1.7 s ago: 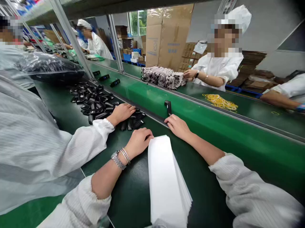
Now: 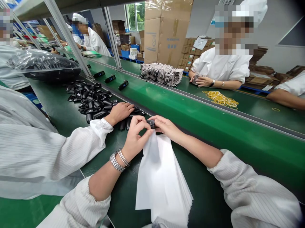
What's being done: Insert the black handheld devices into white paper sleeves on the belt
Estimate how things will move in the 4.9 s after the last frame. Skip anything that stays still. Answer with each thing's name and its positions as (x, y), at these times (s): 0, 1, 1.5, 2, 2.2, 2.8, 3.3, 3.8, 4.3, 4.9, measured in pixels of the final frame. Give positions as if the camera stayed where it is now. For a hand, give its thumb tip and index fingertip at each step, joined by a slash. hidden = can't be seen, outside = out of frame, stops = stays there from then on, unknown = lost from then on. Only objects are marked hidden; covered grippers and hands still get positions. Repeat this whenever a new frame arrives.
black handheld device: (152, 125) hidden hidden hidden (167, 164) (169, 163) (170, 162) hidden hidden hidden
white paper sleeve: (150, 170) (163, 192) (160, 195) (170, 196) (171, 197) (171, 197) (172, 196) (167, 187) (215, 124) (236, 123)
left hand: (153, 130)/(151, 132) (148, 126)/(146, 130) (148, 126)/(147, 130) (164, 151)/(152, 150) (166, 169)/(161, 162) (163, 167)/(158, 165) (162, 166)/(159, 168) (162, 149)/(160, 155) (153, 135)/(152, 134) (158, 139)/(155, 139)
right hand: (152, 121)/(148, 122) (148, 157)/(145, 154) (152, 176)/(138, 167) (165, 164)/(160, 163) (170, 158)/(168, 155) (172, 162)/(167, 160) (173, 163)/(168, 160) (175, 169)/(165, 166) (212, 97)/(209, 103) (171, 106)/(174, 104)

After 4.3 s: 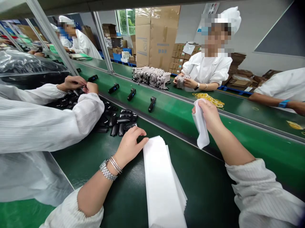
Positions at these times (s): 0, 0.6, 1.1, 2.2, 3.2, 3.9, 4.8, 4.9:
black handheld device: (152, 104) (152, 104) (165, 108) hidden hidden hidden hidden hidden
black handheld device: (132, 94) (132, 94) (132, 94) (132, 94) (159, 112) (165, 114) hidden hidden
white paper sleeve: (201, 124) (275, 147) stops
white paper sleeve: (162, 182) (162, 182) (162, 179) (157, 156) (225, 130) stops
white paper sleeve: hidden hidden hidden hidden (160, 178) (156, 179) (177, 120) (184, 115)
left hand: (147, 138)/(146, 137) (152, 142)/(149, 142) (147, 135)/(148, 138) (141, 130)/(140, 134) (148, 139)/(147, 141) (151, 140)/(150, 142) (148, 140)/(143, 139) (150, 146)/(144, 141)
right hand: (198, 101)/(197, 106) (163, 108)/(166, 106) (162, 109)/(164, 101) (158, 117)/(159, 122) (157, 115)/(164, 101) (167, 108)/(175, 96) (179, 98)/(175, 103) (179, 98)/(177, 103)

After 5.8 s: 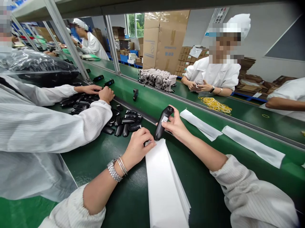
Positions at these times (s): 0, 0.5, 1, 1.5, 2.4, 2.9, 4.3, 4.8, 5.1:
black handheld device: (135, 94) (135, 94) (135, 94) (135, 94) (135, 94) (135, 94) (191, 104) (166, 122) (167, 121)
white paper sleeve: (163, 184) (149, 183) (190, 118) (293, 149) stops
white paper sleeve: hidden hidden (164, 186) (164, 186) (164, 186) (164, 186) (171, 181) (173, 183) (170, 186)
left hand: (155, 142)/(154, 144) (151, 136)/(150, 138) (148, 133)/(148, 137) (152, 136)/(152, 139) (153, 139)/(154, 142) (154, 140)/(154, 143) (155, 138)/(153, 143) (157, 139)/(156, 142) (156, 139)/(155, 141)
right hand: (162, 123)/(169, 106) (151, 148)/(149, 144) (186, 100)/(185, 106) (166, 125)/(163, 126) (166, 124)/(166, 114) (166, 123)/(172, 109) (174, 110)/(183, 99) (157, 126)/(163, 108) (157, 127)/(167, 105)

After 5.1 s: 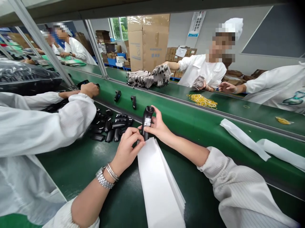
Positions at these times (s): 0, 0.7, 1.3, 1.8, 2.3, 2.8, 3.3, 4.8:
black handheld device: (133, 102) (133, 102) (145, 107) (149, 123) hidden hidden hidden hidden
black handheld device: (117, 96) (117, 96) (117, 96) (117, 96) (117, 96) (117, 96) (149, 105) hidden
white paper sleeve: (156, 184) (157, 140) (256, 149) stops
white paper sleeve: hidden (157, 186) (154, 179) (152, 183) (143, 183) (257, 152) stops
white paper sleeve: hidden hidden hidden hidden hidden (152, 183) (156, 179) (169, 124)
left hand: (143, 140)/(143, 143) (135, 134)/(135, 138) (141, 140)/(140, 146) (143, 142)/(142, 144) (136, 135)/(136, 139) (140, 143)/(139, 147) (142, 142)/(143, 146) (135, 135)/(135, 138)
right hand: (143, 128)/(152, 107) (148, 118)/(145, 124) (144, 110)/(145, 104) (147, 127)/(154, 107) (136, 150)/(138, 151) (154, 113)/(152, 107) (149, 107)/(147, 105) (167, 101)/(165, 107)

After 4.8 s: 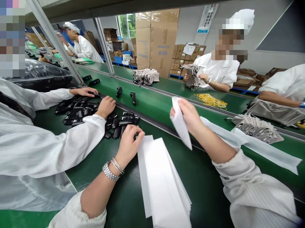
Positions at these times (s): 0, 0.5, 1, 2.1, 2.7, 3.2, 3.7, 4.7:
black handheld device: (133, 98) (133, 98) (133, 98) (133, 98) (161, 109) (169, 111) (162, 119) hidden
white paper sleeve: (181, 123) (204, 122) stops
white paper sleeve: (145, 175) (145, 177) (146, 180) (148, 179) (158, 182) (164, 186) (165, 184) (207, 127)
left hand: (142, 132)/(142, 135) (142, 136)/(141, 140) (147, 137)/(143, 142) (148, 138)/(146, 144) (149, 139)/(147, 146) (151, 141)/(151, 144) (151, 140)/(150, 142) (151, 146)/(147, 144)
right hand: (177, 100)/(174, 105) (163, 124)/(158, 124) (163, 124)/(159, 125) (163, 124)/(159, 125) (163, 124)/(159, 118) (169, 115)/(168, 116) (155, 124)/(162, 103) (172, 109)/(171, 108)

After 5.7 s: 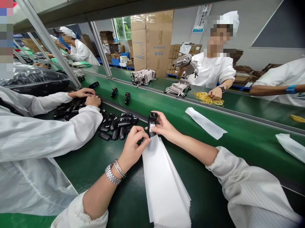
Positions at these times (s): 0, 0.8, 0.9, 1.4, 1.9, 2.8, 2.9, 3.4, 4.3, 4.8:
black handheld device: (127, 98) (127, 98) (127, 98) (127, 98) (127, 98) (127, 98) (127, 98) (127, 98) (169, 108) (152, 125)
white paper sleeve: (159, 181) (179, 109) (190, 116) (205, 118) stops
right hand: (150, 128)/(151, 113) (179, 102)/(176, 102) (175, 109)/(173, 103) (166, 119)/(165, 110) (166, 119)/(167, 106) (166, 120)/(166, 109) (166, 120)/(166, 109) (166, 119)/(165, 110) (167, 113)/(172, 102) (150, 126)/(151, 114)

